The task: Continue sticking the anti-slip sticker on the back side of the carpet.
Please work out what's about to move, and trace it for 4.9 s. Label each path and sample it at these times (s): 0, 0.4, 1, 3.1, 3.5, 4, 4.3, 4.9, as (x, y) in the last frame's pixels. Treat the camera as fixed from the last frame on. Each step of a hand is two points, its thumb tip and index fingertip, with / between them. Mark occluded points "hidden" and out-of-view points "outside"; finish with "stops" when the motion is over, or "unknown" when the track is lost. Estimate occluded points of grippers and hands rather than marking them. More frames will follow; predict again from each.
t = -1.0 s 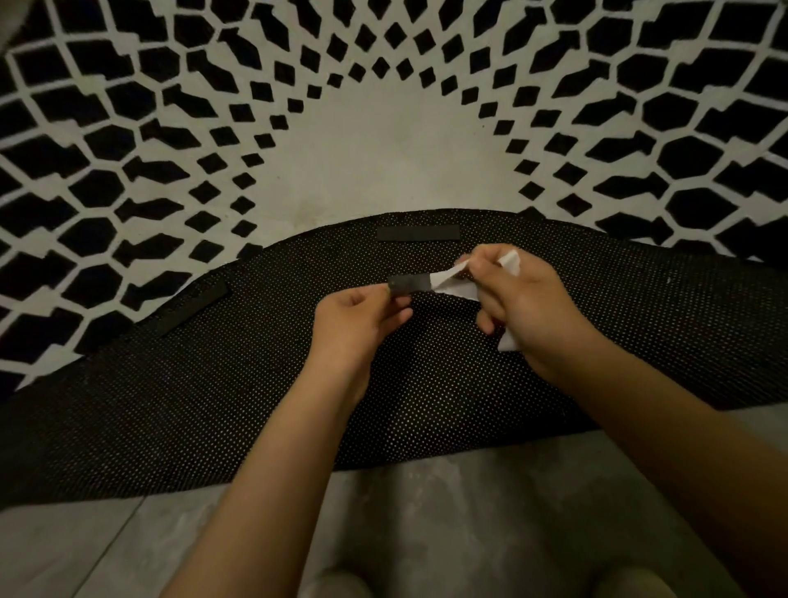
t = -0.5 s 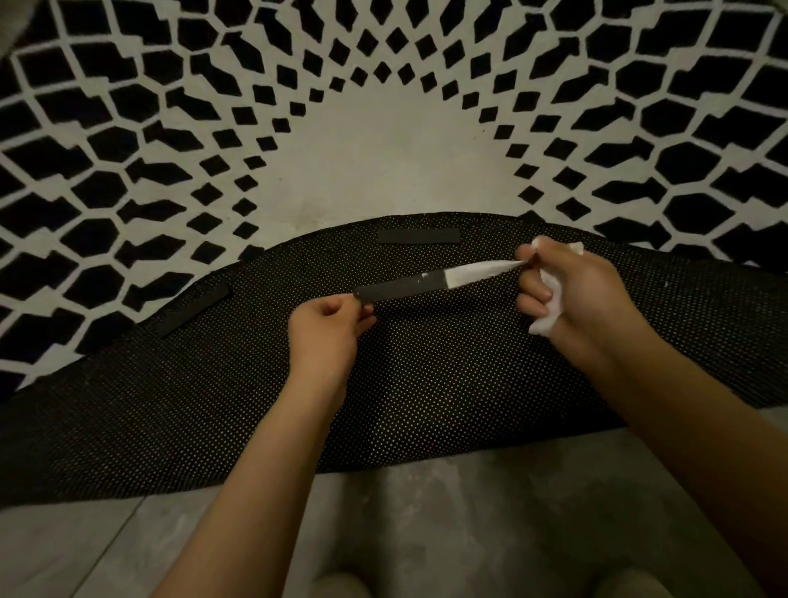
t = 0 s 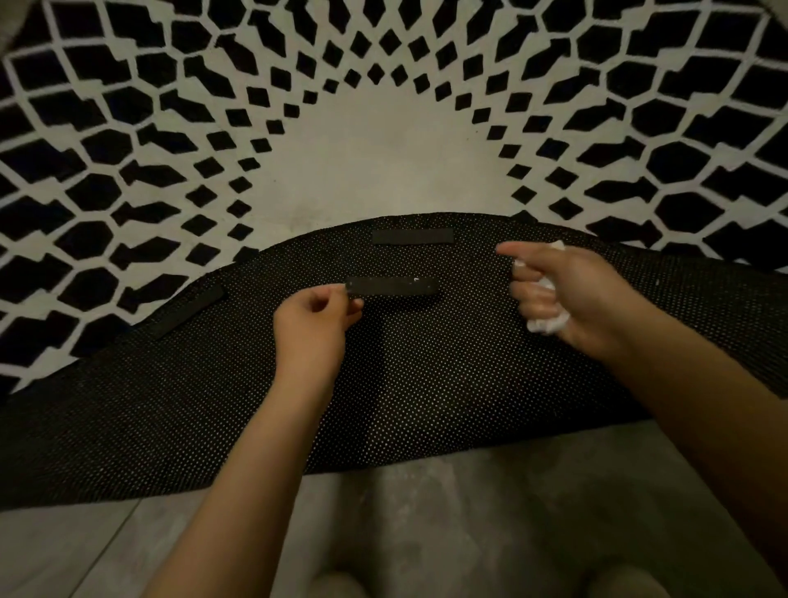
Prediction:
black anti-slip sticker strip: (392, 289) (444, 286) (478, 275) (411, 286) (402, 259) (395, 253) (391, 272) (439, 256)
white backing paper scraps: (548, 293) (545, 370) (559, 355) (478, 352) (468, 329) (468, 285) (465, 291) (506, 275)
round black and white patterned carpet: (388, 213) (388, 213) (388, 213) (322, 211) (316, 255) stops
left hand: (340, 284)/(354, 285) (388, 271)/(402, 261) (374, 256)/(392, 244) (132, 334)/(114, 334) (366, 310)/(318, 254) (369, 356)/(320, 287) (371, 410)/(327, 351) (435, 353)/(412, 292)
right hand: (514, 253)/(492, 248) (466, 297)/(455, 321) (504, 283)/(496, 294) (444, 291)/(435, 296) (430, 264)/(425, 278) (425, 249)/(423, 254) (416, 263)/(416, 266) (466, 248)/(467, 260)

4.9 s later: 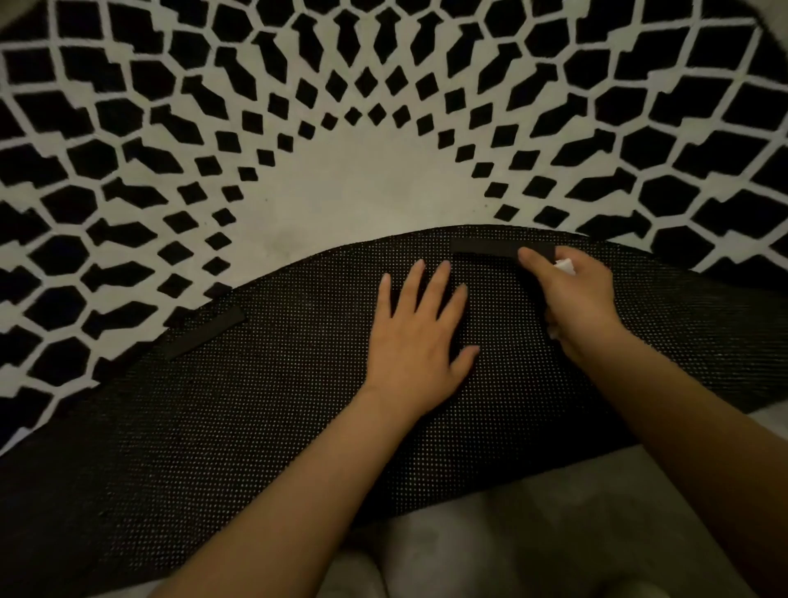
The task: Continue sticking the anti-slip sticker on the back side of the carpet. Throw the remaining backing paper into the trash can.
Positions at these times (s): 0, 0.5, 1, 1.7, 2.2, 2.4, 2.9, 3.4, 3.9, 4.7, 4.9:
black anti-slip sticker strip: (499, 248) (535, 254) (540, 256) (533, 258) (530, 257) (530, 257) (530, 257) (530, 257) (530, 257) (530, 257) hidden
white backing paper scraps: (563, 276) (594, 298) (591, 293) (611, 275) (538, 302) (572, 302) (581, 312) (591, 296) outside hidden hidden
left hand: (477, 346)/(459, 282) (508, 340)/(469, 271) (528, 315)/(496, 229) (520, 315)/(484, 238) (504, 295)/(482, 234) (505, 293)/(484, 234) (517, 297)/(507, 234) (512, 288)/(479, 230) (507, 255)/(460, 214) unknown
right hand: (524, 244)/(524, 256) (557, 254)/(554, 265) (550, 254)/(547, 259) (586, 253)/(584, 243) (523, 287)/(509, 233) (562, 286)/(550, 233) (573, 296)/(578, 236) (581, 278)/(581, 233) (666, 187)/(625, 202) unknown

